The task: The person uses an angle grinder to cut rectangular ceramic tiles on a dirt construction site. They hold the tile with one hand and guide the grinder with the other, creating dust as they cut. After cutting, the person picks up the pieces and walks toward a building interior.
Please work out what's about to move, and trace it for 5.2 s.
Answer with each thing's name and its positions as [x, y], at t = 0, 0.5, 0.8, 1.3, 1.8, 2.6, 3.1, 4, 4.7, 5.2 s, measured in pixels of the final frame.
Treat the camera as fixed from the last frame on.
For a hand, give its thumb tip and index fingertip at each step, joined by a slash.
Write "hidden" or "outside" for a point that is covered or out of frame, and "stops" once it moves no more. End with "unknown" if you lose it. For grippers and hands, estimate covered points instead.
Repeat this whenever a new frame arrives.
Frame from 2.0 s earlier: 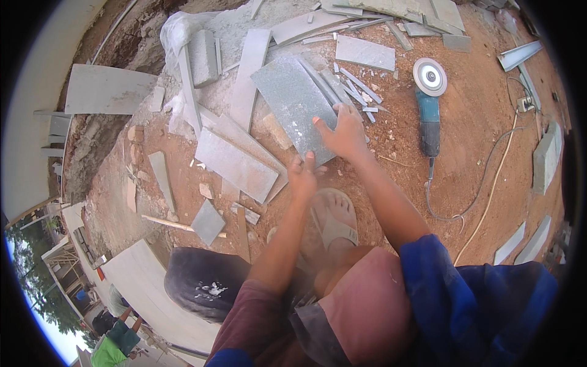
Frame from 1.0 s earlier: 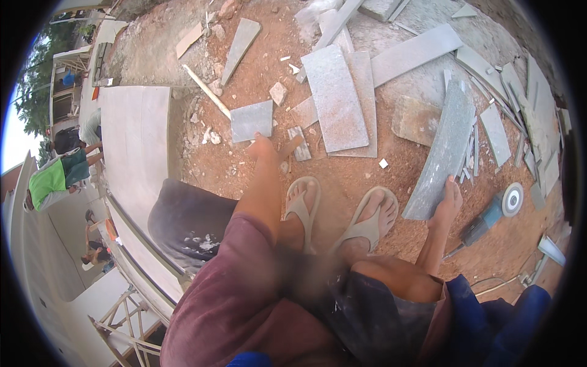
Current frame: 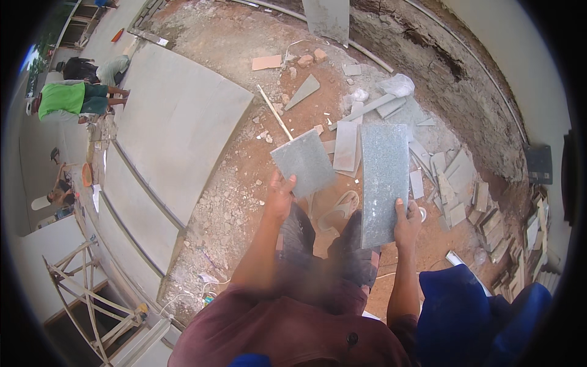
long rectangular grey tile: [384, 183] [289, 168] [209, 150] [140, 116] [100, 105] [86, 120] [85, 102] [81, 70] [87, 46] [93, 32]
small square grey tile: [304, 164] [134, 249] [95, 237] [82, 192] [53, 164] [50, 158] [56, 123] hidden [63, 55] [73, 42]
left hand: [295, 175]/[291, 161] [165, 221]/[174, 211] [128, 216]/[129, 204] [108, 188]/[111, 180] [73, 179]/[78, 175] [69, 165]/[73, 163] [75, 122]/[79, 122] [74, 81]/[77, 79] [77, 54]/[80, 53] [87, 37]/[89, 37]
right hand: [401, 199]/[397, 205] [305, 184]/[305, 192] [214, 160]/[220, 172] [140, 116]/[147, 124] [99, 103]/[105, 108] [84, 117]/[90, 117] [85, 99]/[89, 97] [80, 66]/[85, 62] [86, 40]/[90, 41] [95, 27]/[100, 29]

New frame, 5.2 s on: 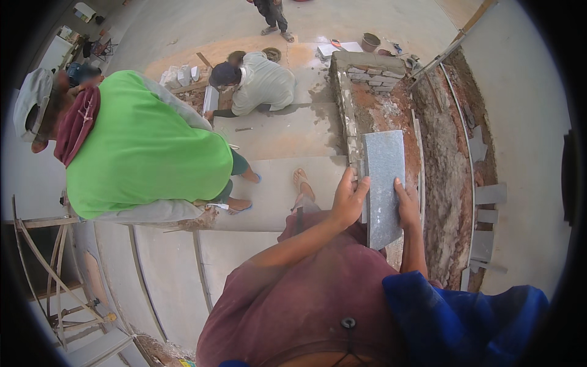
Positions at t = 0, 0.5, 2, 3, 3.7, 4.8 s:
long rectangular grey tile: [385, 188] [370, 94] [330, 2] outside outside outside
small square grey tile: [363, 188] [351, 91] [321, 0] outside outside hidden
left hand: [367, 175]/[367, 174] [354, 80]/[353, 82] outside outside outside outside
right hand: [397, 177]/[388, 182] [380, 88]/[373, 99] [335, 0]/[333, 7] outside outside outside

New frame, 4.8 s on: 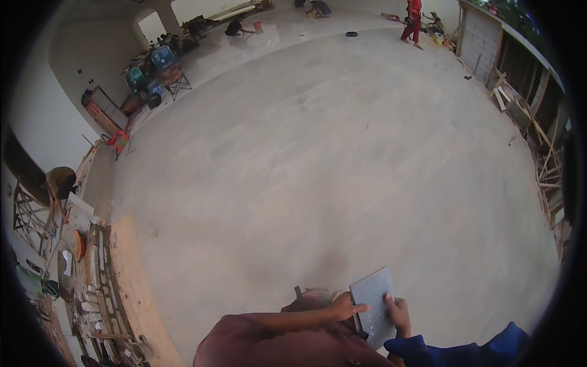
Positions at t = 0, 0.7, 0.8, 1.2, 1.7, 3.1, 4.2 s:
long rectangular grey tile: [376, 307] [422, 151] [421, 138] [420, 94] [417, 61] [395, 8] [415, 10]
small square grey tile: hidden hidden hidden hidden [414, 59] [397, 9] [416, 10]
left hand: [368, 308]/[367, 298] [421, 142]/[416, 144] [420, 129]/[415, 133] [419, 89]/[414, 95] [411, 51]/[411, 57] [397, 11]/[400, 12] [414, 11]/[417, 14]
right hand: [387, 295]/[387, 311] [426, 145]/[431, 160] [424, 133]/[429, 147] [419, 89]/[425, 100] [418, 62]/[420, 70] [399, 7]/[400, 8] [418, 7]/[418, 8]

